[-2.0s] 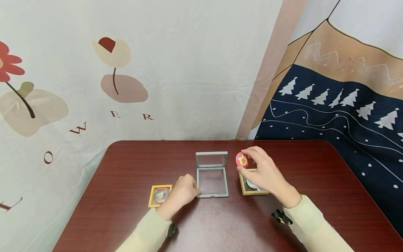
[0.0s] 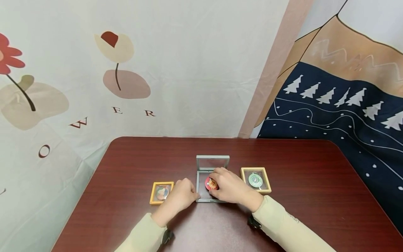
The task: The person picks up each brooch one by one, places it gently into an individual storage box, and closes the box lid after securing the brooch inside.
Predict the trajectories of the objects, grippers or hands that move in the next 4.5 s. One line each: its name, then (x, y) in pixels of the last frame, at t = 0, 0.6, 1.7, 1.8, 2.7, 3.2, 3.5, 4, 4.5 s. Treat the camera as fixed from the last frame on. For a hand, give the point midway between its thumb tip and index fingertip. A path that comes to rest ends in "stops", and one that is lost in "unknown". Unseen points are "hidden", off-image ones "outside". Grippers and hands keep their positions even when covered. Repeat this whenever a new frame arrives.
right hand: (204, 185) (209, 179) (221, 161) (221, 163) (221, 183) (221, 193) (221, 197) (221, 200) (223, 200)

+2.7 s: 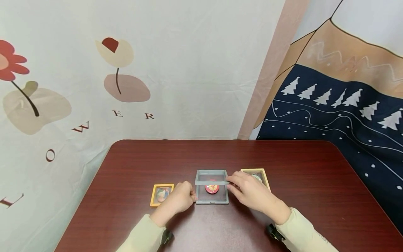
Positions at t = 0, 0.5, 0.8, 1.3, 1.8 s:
right hand: (221, 184) (221, 194) (221, 198) (221, 201) (223, 202)

